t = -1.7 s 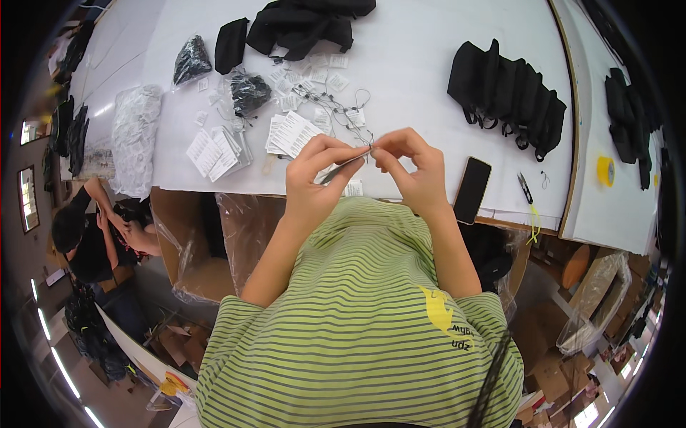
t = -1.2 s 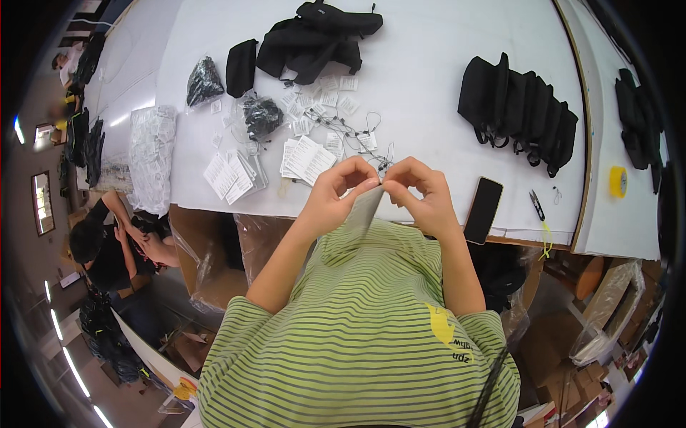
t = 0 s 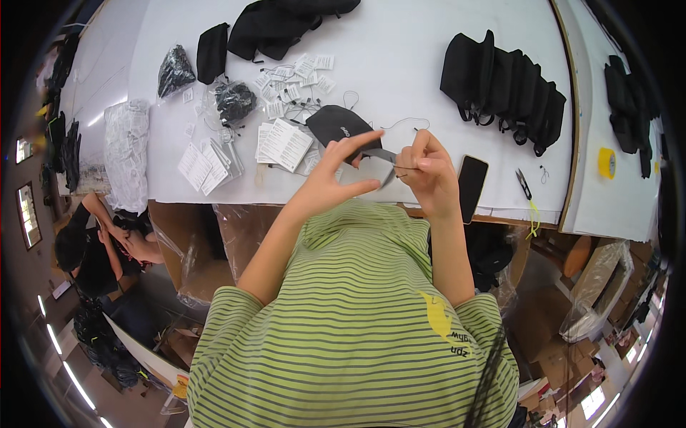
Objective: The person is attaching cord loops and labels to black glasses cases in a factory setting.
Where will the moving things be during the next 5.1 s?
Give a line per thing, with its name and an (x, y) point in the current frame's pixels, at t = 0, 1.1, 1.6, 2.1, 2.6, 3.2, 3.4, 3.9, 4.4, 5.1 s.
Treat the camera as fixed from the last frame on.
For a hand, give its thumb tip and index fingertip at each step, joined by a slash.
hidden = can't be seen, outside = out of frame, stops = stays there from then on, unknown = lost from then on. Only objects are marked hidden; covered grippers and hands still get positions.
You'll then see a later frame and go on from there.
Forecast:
black zippered glasses case: (341, 128) (378, 161) (385, 170) (372, 174) (353, 181) (364, 200) (367, 198) (363, 196) (365, 197) (367, 185)
black hang tag: (388, 178) (395, 203) (380, 209) (367, 215) (367, 203) (400, 196) (397, 196) (395, 201) hidden hidden
black cord loop: (403, 167) (386, 180) (379, 184) (359, 188) (368, 193) (396, 210) (398, 204) (394, 208) hidden hidden
left hand: (374, 180)/(374, 136) (380, 174)/(376, 176) (364, 176)/(366, 159) (353, 187)/(346, 181) (311, 178)/(314, 177) (390, 212)/(386, 212) (388, 210)/(383, 211) (388, 209)/(382, 212) (402, 216)/(399, 205) (387, 232)/(387, 222)
right hand: (419, 160)/(422, 163) (397, 183)/(389, 186) (393, 183)/(393, 181) (362, 197)/(361, 187) (388, 205)/(389, 194) (409, 204)/(412, 193) (408, 199)/(409, 190) (397, 208)/(400, 194) (405, 216)/(408, 200) (391, 211)/(399, 199)

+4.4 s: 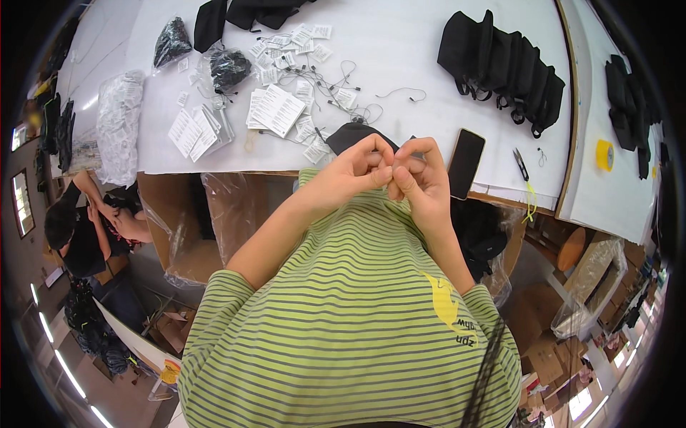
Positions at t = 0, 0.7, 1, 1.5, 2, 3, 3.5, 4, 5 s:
black zippered glasses case: (354, 136) (361, 145) (376, 151) (375, 179) (363, 195) (341, 195) (357, 200) (376, 191) (398, 140)
black hang tag: hidden hidden hidden hidden (413, 209) (479, 176) (463, 117) hidden hidden
black cord loop: hidden hidden hidden hidden hidden (424, 184) (433, 165) hidden hidden
left hand: (395, 170)/(392, 162) (379, 195)/(379, 184) (357, 177)/(363, 159) (346, 190)/(360, 181) (337, 219)/(332, 202) (315, 214)/(308, 201) (333, 224)/(325, 209) (368, 210)/(371, 195) (347, 140)/(343, 129)
right hand: (398, 169)/(401, 154) (384, 178)/(392, 167) (418, 158)/(422, 161) (425, 190)/(427, 186) (400, 232)/(397, 178) (490, 172)/(476, 167) (474, 111)/(466, 110) (375, 189)/(386, 184) (408, 168)/(411, 160)

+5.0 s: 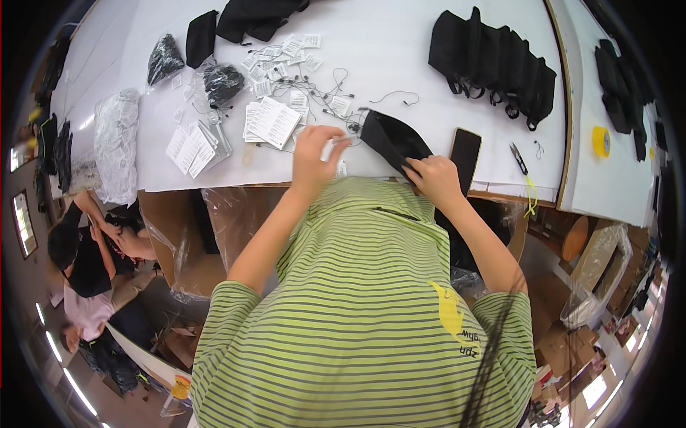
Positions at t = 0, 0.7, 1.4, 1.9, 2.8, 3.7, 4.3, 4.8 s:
black zippered glasses case: (397, 143) (345, 136) (339, 134) (366, 154) (340, 138) (352, 152) (316, 127) (304, 118)
left hand: (346, 147)/(341, 136) (358, 160)/(354, 139) (346, 143)/(337, 122) (373, 158)/(373, 143) (335, 124)/(350, 121) (359, 161)/(353, 119) (312, 117)/(320, 88) (305, 108)/(303, 87)
right hand: (408, 171)/(411, 163) (374, 180)/(386, 168) (406, 162)/(402, 164) (409, 128)/(413, 121) (372, 196)/(377, 188) (396, 166)/(401, 158) (365, 205)/(360, 201) (366, 198)/(359, 194)

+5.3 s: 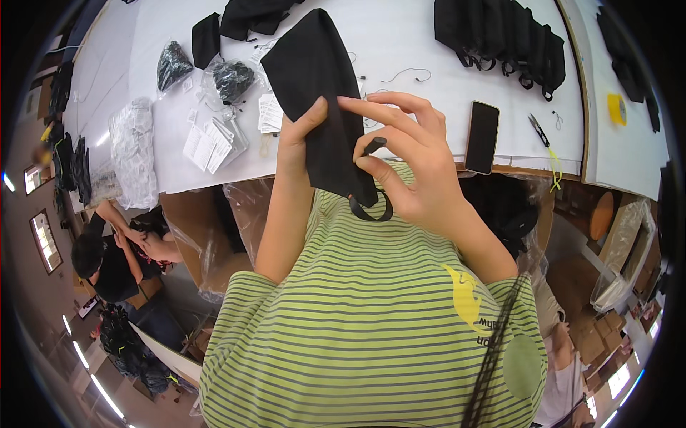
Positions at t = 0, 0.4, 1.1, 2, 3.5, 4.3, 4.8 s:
black zippered glasses case: (322, 107) (317, 105) (320, 94) (318, 74) (342, 84) (349, 108) (413, 101)
left hand: (304, 96)/(336, 93) (297, 93)/(328, 92) (282, 97)/(314, 90) (296, 107)/(316, 104) (330, 105)/(356, 110) (356, 126)/(345, 100) (394, 89)/(397, 80)
right hand: (373, 153)/(379, 145) (370, 170)/(372, 165) (352, 133)/(363, 129) (354, 137)/(362, 134) (372, 171)/(378, 161) (386, 122)/(375, 98) (438, 127)/(431, 107)

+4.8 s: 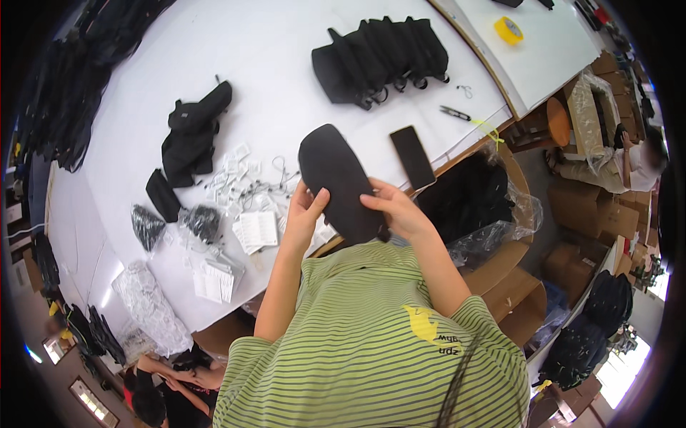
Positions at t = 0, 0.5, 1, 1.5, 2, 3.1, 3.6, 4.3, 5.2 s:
black zippered glasses case: (339, 182) (451, 41) (436, 45) (434, 42) (423, 46) hidden hidden hidden hidden
stack of black glasses cases: (379, 60) (377, 61) (386, 59) (389, 57) (385, 57) (289, 326) (292, 321) (237, 352) hidden
left hand: (320, 183)/(319, 171) (335, 81)/(328, 80) (360, 56)/(324, 47) (384, 56)/(323, 49) (380, 61)/(358, 57) (296, 335)/(302, 333) (288, 322)/(284, 328) (253, 358)/(249, 354) (398, 257)/(397, 260)
right hand: (365, 191)/(355, 174) (455, 52)/(459, 42) (435, 55)/(434, 48) (430, 53)/(432, 47) (411, 58)/(410, 52) (286, 324)/(275, 310) (294, 306)/(280, 295) (256, 350)/(254, 348) (440, 194)/(444, 174)

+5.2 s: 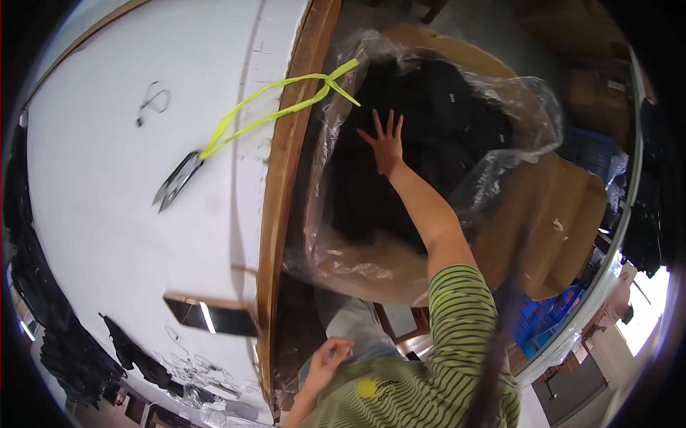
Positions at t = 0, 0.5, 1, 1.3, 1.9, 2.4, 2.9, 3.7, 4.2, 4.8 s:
bunch of black glasses cases: hidden (396, 138) (396, 347) outside (158, 390) stops
black hang tag: hidden hidden hidden hidden hidden hidden outside outside outside (213, 425)
black cord loop: hidden hidden hidden hidden hidden hidden (205, 426) outside outside (205, 412)
left hand: (345, 349)/(350, 346) (337, 357)/(346, 356) (306, 398)/(315, 397) (253, 411)/(258, 404) (225, 379)/(218, 385) (226, 400)/(227, 401) outside/(214, 427) outside outside (205, 403)/(205, 401)
right hand: (377, 160)/(360, 130) (390, 169)/(383, 154) (423, 360)/(424, 368) outside (173, 386)/(159, 388) (208, 358)/(207, 359) outside/(207, 426) outside outside (213, 427)/(216, 425)

